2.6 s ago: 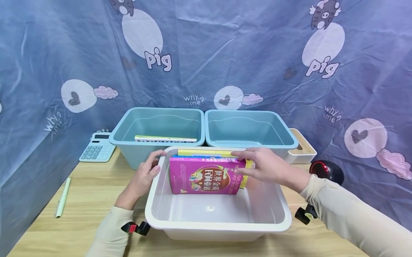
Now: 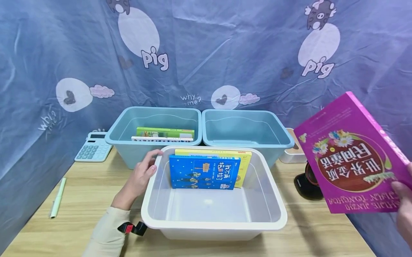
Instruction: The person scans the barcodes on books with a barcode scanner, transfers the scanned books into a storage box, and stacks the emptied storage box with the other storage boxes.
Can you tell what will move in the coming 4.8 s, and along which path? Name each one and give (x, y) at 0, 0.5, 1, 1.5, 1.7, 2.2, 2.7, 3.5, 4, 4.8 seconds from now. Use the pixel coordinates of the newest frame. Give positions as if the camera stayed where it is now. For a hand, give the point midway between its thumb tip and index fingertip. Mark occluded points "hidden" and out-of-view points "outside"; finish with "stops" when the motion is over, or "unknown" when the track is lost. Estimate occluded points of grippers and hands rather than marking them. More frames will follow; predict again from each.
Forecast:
magenta book: (351, 157) (345, 181) (314, 186) (303, 187) (303, 187) (303, 187) (301, 186) (300, 184) (303, 194) (308, 188)
right hand: outside (396, 185) (351, 187) (333, 190) (332, 190) (331, 190) (329, 187) (329, 186) (335, 199) (337, 193)

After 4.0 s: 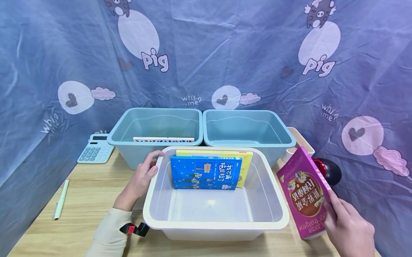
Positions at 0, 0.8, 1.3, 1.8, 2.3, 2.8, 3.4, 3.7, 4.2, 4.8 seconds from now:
magenta book: (305, 193) (310, 187) (305, 186) (304, 186) (305, 186) (308, 185) (307, 185) stops
right hand: (337, 198) (340, 193) (330, 190) (328, 188) (329, 189) (337, 189) (335, 189) (330, 189) stops

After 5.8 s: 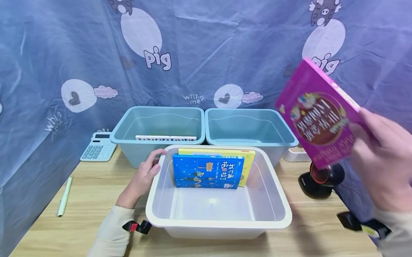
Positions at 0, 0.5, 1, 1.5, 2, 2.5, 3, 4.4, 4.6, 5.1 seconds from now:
magenta book: (265, 142) (213, 87) (166, 107) (156, 131) (159, 136) (165, 135) stops
blue book: (208, 172) (208, 172) (208, 172) (208, 172) (208, 172) (208, 172) (208, 172) (206, 181) (206, 181) (211, 179)

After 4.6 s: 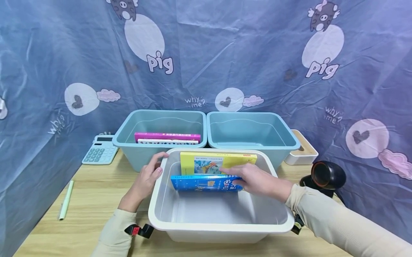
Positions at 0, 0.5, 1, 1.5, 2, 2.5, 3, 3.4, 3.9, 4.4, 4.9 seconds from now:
blue book: (207, 183) (212, 181) (229, 154) (313, 124) (347, 147) (317, 175) (305, 189) (304, 190) (316, 179) (323, 124) (228, 101)
right hand: (231, 178) (236, 171) (266, 154) (370, 129) (398, 146) (354, 176) (335, 189) (334, 190) (352, 180) (371, 123) (259, 97)

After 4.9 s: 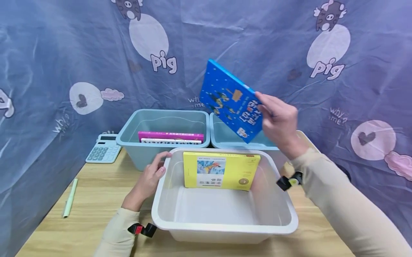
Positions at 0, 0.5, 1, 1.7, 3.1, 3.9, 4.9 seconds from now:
blue book: (232, 101) (176, 98) (166, 130) hidden (182, 133) stops
yellow book: (220, 171) (220, 171) (220, 171) (220, 171) (220, 171) (215, 179) (248, 137)
right hand: (263, 97) (202, 93) (187, 126) (185, 128) (247, 159) (239, 174) (295, 146)

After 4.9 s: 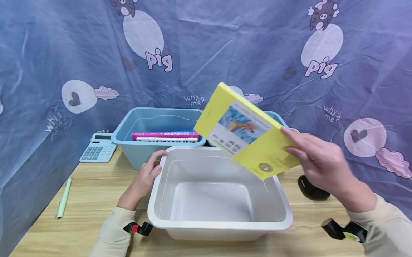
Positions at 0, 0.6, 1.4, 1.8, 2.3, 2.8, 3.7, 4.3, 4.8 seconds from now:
yellow book: (247, 133) (334, 129) (338, 154) (325, 170) (311, 186) (309, 190) (307, 191) (306, 190) (312, 187)
right hand: (291, 142) (386, 139) (381, 159) (366, 171) (343, 186) (340, 190) (336, 192) (335, 191) (341, 188)

